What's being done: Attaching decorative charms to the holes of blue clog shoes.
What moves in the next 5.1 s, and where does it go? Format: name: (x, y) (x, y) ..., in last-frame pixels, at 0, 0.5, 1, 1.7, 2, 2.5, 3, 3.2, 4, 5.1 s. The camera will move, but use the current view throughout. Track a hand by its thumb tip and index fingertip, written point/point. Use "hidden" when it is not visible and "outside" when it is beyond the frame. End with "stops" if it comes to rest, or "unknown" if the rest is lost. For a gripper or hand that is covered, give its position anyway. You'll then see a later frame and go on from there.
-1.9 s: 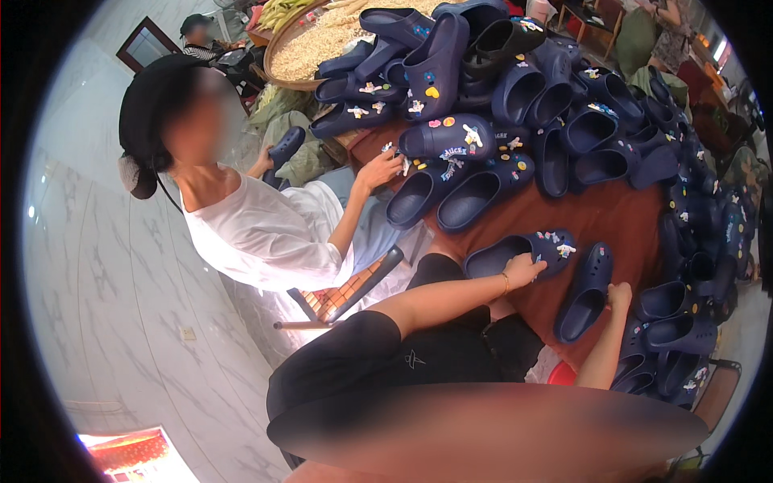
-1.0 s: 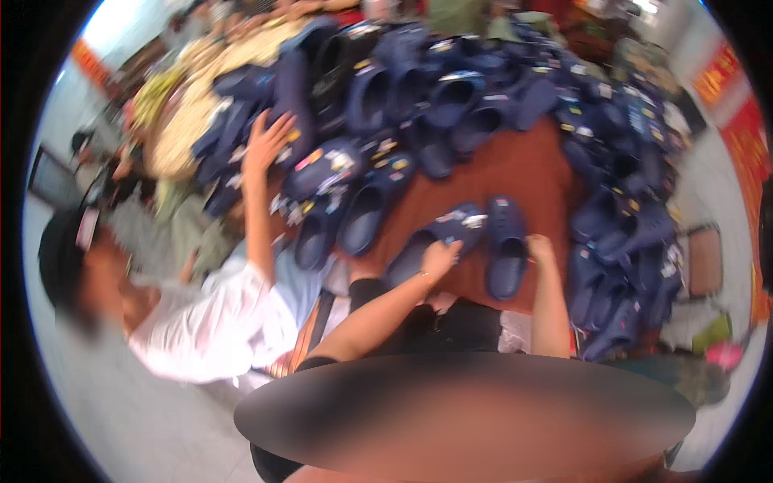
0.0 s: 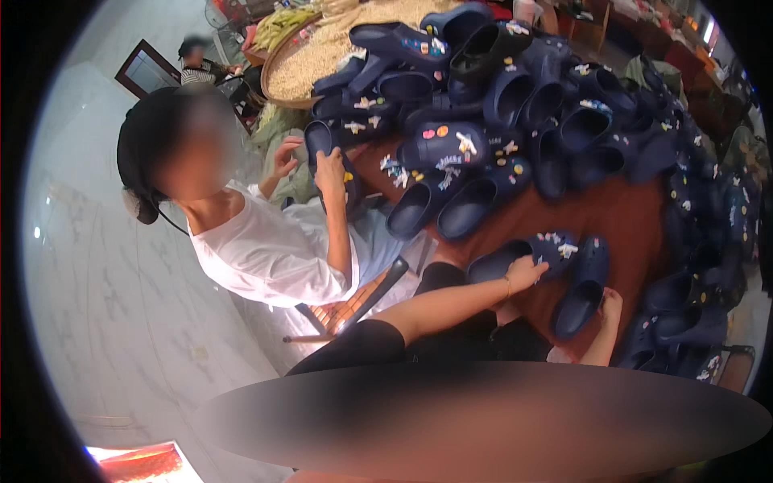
round yellow charm: hidden hidden hidden hidden (707, 112) (577, 224) (560, 273) (548, 269) stops
right hand: (605, 289)/(601, 289) (658, 215)/(670, 203) (629, 179)/(643, 146) (708, 185)/(736, 195) (710, 112)/(731, 100) (582, 228)/(585, 216) (566, 275)/(566, 270) (554, 272)/(556, 268) (560, 266)/(564, 266) (596, 247)/(607, 246)

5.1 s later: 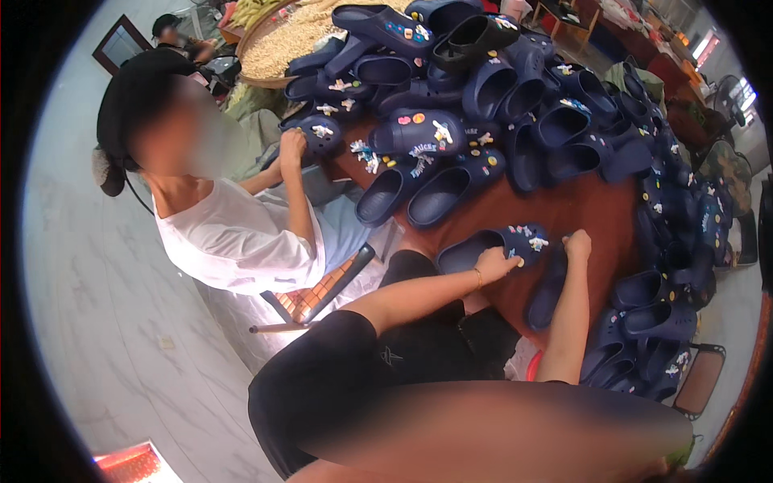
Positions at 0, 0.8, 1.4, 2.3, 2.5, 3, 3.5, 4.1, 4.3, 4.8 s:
navy clog with many charms: (493, 249) (489, 246) (488, 248) (491, 249) (496, 237) (539, 98) (535, 106) stops
plain navy clog: (547, 290) (547, 290) (547, 290) (547, 290) (547, 290) (547, 290) (581, 288) (576, 282) (577, 285) (703, 310)
round yellow charm: (521, 262) (519, 261) (518, 260) (519, 261) (521, 244) hidden hidden hidden hidden hidden
left hand: (520, 259)/(511, 260) (512, 249)/(505, 245) (511, 251)/(504, 254) (514, 249)/(506, 254) (510, 230)/(509, 231) (558, 97)/(541, 84) (491, 239)/(494, 228) unknown
right hand: (566, 241)/(576, 241) (536, 228)/(539, 231) (531, 254)/(535, 255) (534, 254)/(540, 257) (527, 269)/(525, 272) (524, 273)/(519, 278) (540, 309)/(550, 307) (528, 308)/(555, 304) (531, 308)/(555, 305) (656, 321)/(668, 330)

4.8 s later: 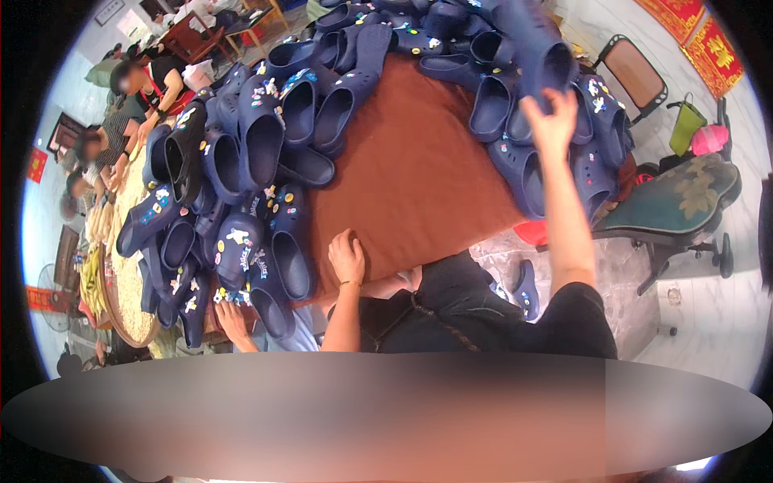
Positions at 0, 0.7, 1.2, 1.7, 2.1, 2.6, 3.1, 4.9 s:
plain navy clog: (535, 51) (414, 123) (356, 233) (360, 229) (354, 235) (348, 240) (356, 233) (353, 234)
navy clog with white and lettering charms: hidden hidden hidden hidden hidden (489, 47) (501, 40) (448, 175)
left hand: (356, 242)/(349, 232) (357, 241)/(344, 230) (360, 245)/(329, 227) stops
right hand: (525, 108)/(544, 98) (456, 175)/(463, 157) (399, 249)/(396, 237) (488, 73)/(496, 66) (484, 50)/(490, 45) (507, 55)/(508, 49) (532, 42)/(532, 37) (459, 147)/(460, 146)

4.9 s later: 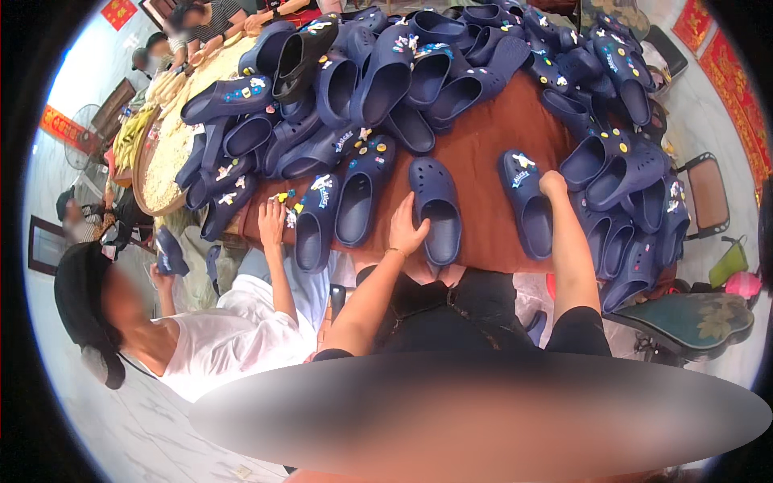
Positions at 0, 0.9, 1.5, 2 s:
small blue and white charm: hidden (481, 207) (475, 202) (458, 208)
left hand: (427, 222)/(410, 194) (426, 225)/(422, 194) (452, 233)/(442, 221) (459, 223)/(458, 222)
right hand: (546, 182)/(546, 182) (481, 208)/(480, 205) (479, 207)/(476, 204) (461, 211)/(463, 215)

